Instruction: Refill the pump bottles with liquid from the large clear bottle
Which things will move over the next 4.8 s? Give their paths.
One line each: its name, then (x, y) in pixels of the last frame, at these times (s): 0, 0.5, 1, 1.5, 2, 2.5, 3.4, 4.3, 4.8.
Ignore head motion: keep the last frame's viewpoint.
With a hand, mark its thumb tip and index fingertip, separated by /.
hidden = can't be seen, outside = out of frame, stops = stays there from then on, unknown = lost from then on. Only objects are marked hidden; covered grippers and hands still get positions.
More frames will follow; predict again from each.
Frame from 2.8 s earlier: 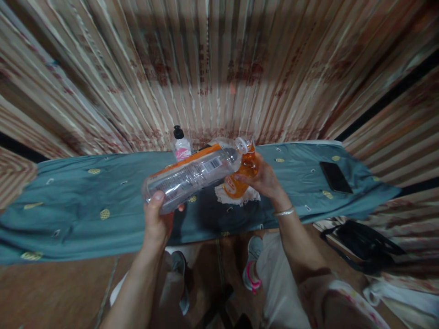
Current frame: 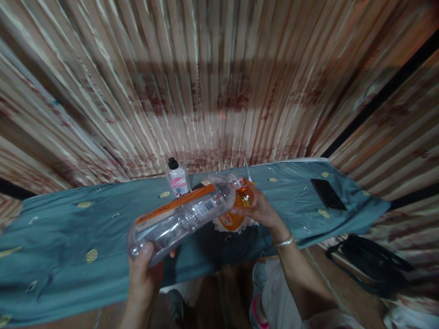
large clear bottle with orange label: (184, 220) (185, 220) (183, 222) (182, 220) (182, 221) (179, 224) (178, 227) stops
left hand: (153, 240)/(152, 221) (152, 241)/(151, 223) (152, 242)/(153, 225) (148, 243)/(152, 227) (159, 248)/(150, 224) (158, 249)/(147, 224) (160, 253)/(145, 222) (161, 255)/(139, 221) (158, 258)/(137, 220)

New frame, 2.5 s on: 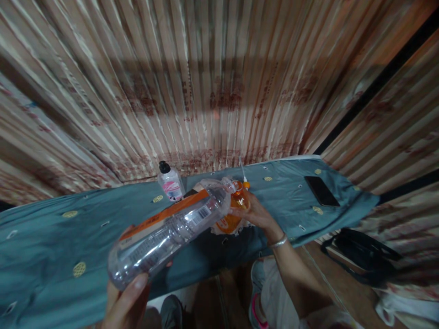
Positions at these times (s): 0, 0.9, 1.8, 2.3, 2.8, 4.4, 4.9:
left hand: (147, 263)/(136, 235) (149, 267)/(134, 233) (150, 270)/(127, 233) (148, 273)/(125, 231) (148, 271)/(123, 231) unknown

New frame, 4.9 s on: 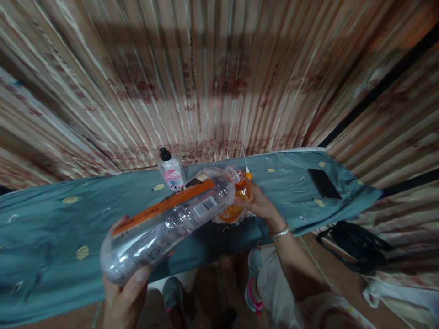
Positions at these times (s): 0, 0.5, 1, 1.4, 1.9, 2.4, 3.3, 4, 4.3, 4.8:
large clear bottle with orange label: (170, 225) (171, 224) (175, 224) (175, 224) (174, 223) (173, 222) (174, 220) (176, 217) stops
left hand: (150, 258)/(130, 225) (149, 255)/(132, 225) (149, 258)/(133, 226) (151, 255)/(133, 219) (152, 257)/(134, 219) (151, 256)/(136, 220) (150, 251)/(138, 221) (152, 248)/(139, 219) (156, 243)/(146, 217) (158, 244)/(147, 215)
right hand: (227, 202)/(226, 182) (227, 202)/(224, 181) (227, 202)/(225, 183) (226, 203)/(226, 181) (228, 202)/(225, 180) (227, 202)/(225, 181) (226, 202)/(225, 183) (227, 199)/(227, 180) (228, 197)/(229, 178) (227, 200)/(229, 171)

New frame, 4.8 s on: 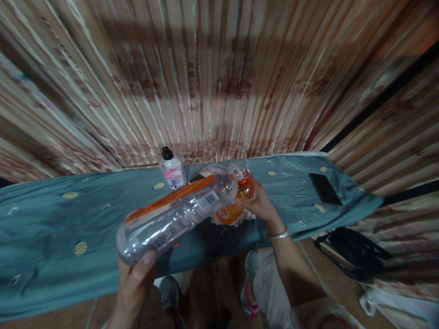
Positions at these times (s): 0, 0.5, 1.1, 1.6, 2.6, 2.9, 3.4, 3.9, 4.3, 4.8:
left hand: (157, 243)/(147, 214) (155, 244)/(145, 214) (153, 245)/(142, 217) (157, 244)/(141, 213) (154, 242)/(139, 213) (153, 243)/(139, 216) (152, 245)/(135, 213) (153, 244)/(139, 217) (153, 246)/(139, 216) (153, 246)/(136, 210)

